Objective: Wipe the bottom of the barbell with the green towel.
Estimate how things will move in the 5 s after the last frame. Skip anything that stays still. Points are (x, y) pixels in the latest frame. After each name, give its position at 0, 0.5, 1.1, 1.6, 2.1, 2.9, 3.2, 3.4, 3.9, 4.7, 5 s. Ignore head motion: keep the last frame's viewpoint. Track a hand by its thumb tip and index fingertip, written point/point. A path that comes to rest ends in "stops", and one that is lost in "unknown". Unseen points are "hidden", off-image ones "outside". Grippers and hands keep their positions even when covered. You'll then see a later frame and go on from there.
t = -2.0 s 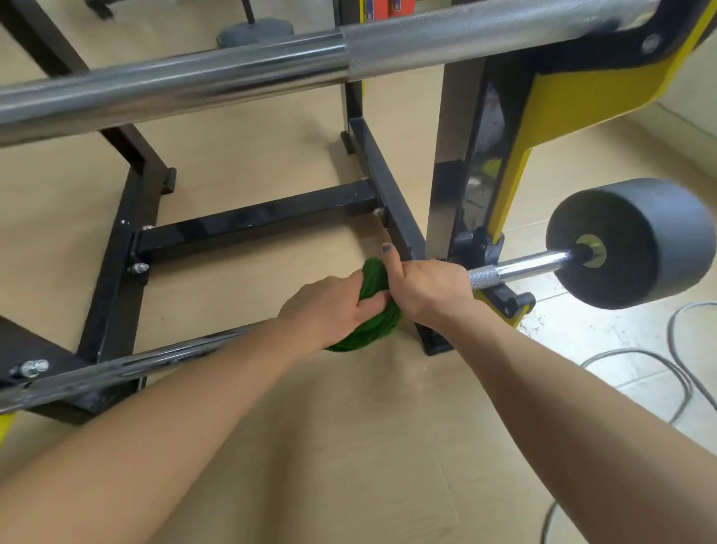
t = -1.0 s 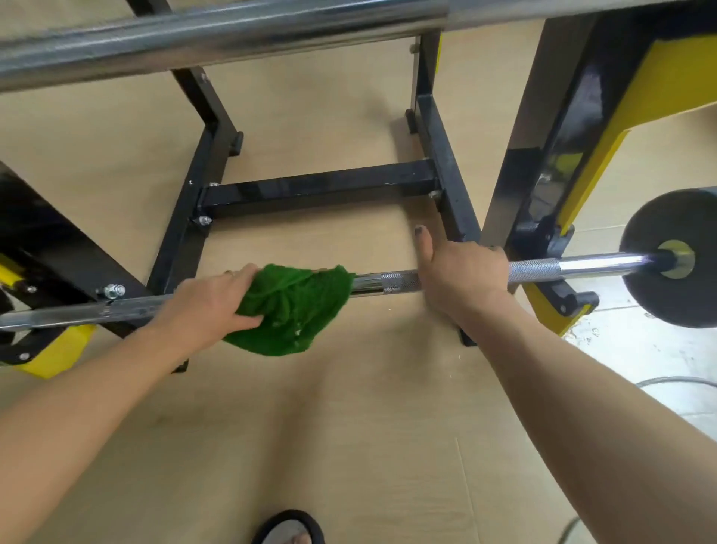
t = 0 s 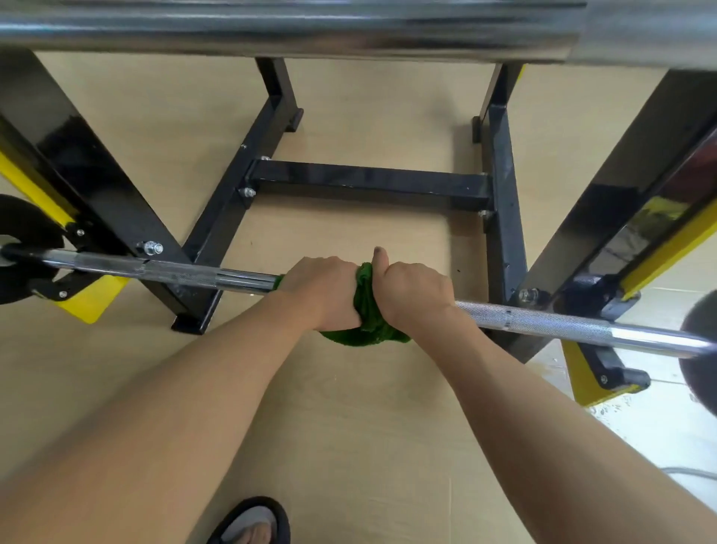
green towel: (361, 312) (350, 307) (374, 317) (407, 323) (333, 294) (336, 304) (409, 315) (402, 317) (294, 296) (391, 319) (318, 305)
left hand: (361, 304)/(348, 301) (344, 323)/(331, 257) (261, 312)/(252, 277) (265, 315)/(257, 277) (269, 316)/(257, 276) (263, 309)/(256, 282) (265, 308)/(261, 273) (265, 307)/(261, 274) (262, 306)/(259, 273) (251, 307)/(259, 273) (250, 311)/(256, 275)
right hand: (388, 281)/(386, 235) (337, 274)/(351, 289) (372, 263)/(393, 304) (382, 296)/(398, 318) (259, 258)/(280, 286) (271, 256)/(292, 287) (403, 266)/(418, 293) (408, 281)/(435, 283) (244, 263)/(268, 279) (351, 283)/(378, 306) (293, 262)/(307, 285)

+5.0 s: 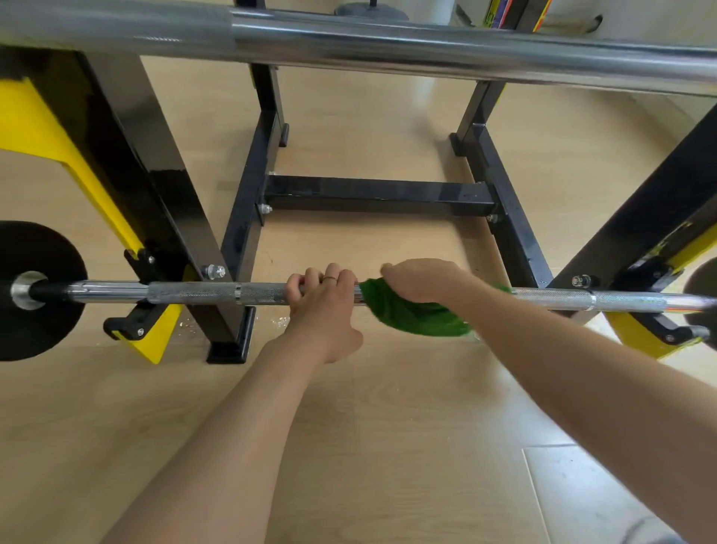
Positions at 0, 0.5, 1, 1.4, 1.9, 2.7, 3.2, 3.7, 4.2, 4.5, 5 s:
green towel: (417, 310) (328, 300) (321, 303) (310, 306) (300, 298) (271, 296) (236, 297) (223, 299) (209, 297) (214, 303) (73, 312)
left hand: (355, 324)/(356, 287) (242, 311)/(245, 280) (235, 311)/(245, 282) (240, 304)/(245, 277) (182, 280)/(176, 248) (101, 278)/(83, 263) (101, 286)/(102, 278) (95, 286)/(89, 269) (95, 281)/(85, 263) (59, 274)/(34, 248) outside
right hand: (386, 272)/(399, 292) (285, 261)/(300, 287) (289, 253)/(298, 285) (265, 262)/(276, 286) (241, 270)/(257, 289) (246, 323)/(240, 278) (188, 295)/(193, 281) (205, 316)/(220, 275) (191, 312)/(150, 274) (250, 323)/(213, 284) (93, 323)/(53, 280)

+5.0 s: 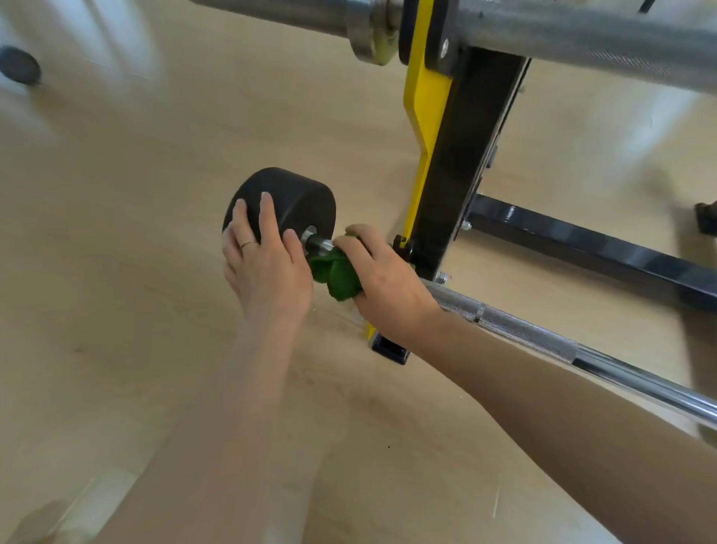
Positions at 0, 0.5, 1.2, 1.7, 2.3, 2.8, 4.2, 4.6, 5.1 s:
green towel: (342, 273) (358, 276) (378, 276) (352, 271) (371, 273) (380, 266) (390, 278) (387, 303) (373, 315)
left hand: (284, 230)/(261, 194) (289, 226)/(267, 194) (284, 226)/(265, 192) (287, 229)/(264, 194) (286, 229)/(264, 194) (286, 228)/(263, 193) (359, 222)/(344, 219) (341, 262)/(345, 272) (295, 244)/(287, 264)
right hand: (350, 288)/(340, 242) (333, 284)/(340, 256) (312, 237)/(323, 226) (314, 274)/(325, 259) (345, 289)/(356, 286) (318, 234)/(325, 226) (390, 234)/(368, 239) (419, 284)/(402, 265) (438, 306)/(433, 285)

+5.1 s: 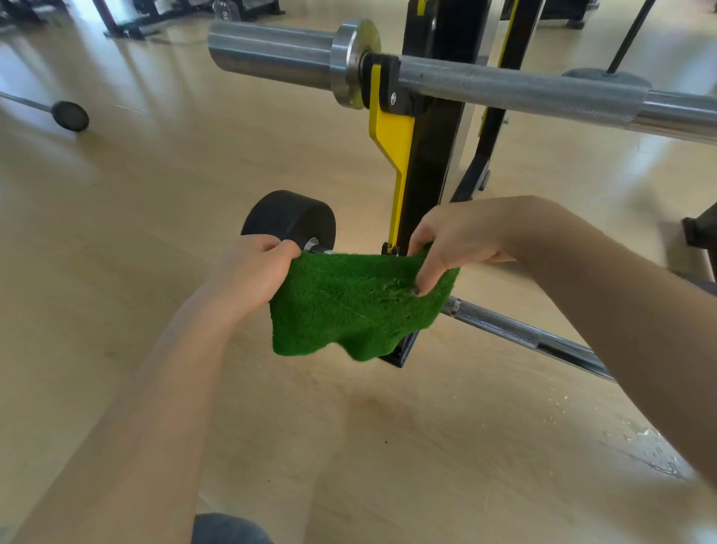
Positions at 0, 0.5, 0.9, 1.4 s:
green towel: (358, 301) (368, 293) (356, 311) (381, 313)
left hand: (296, 244)/(290, 260) (310, 284)/(302, 283) (324, 264)/(315, 265) (352, 272)/(342, 262)
right hand: (409, 291)/(408, 276) (409, 263)/(401, 273) (408, 292)/(408, 301) (410, 302)/(418, 305)

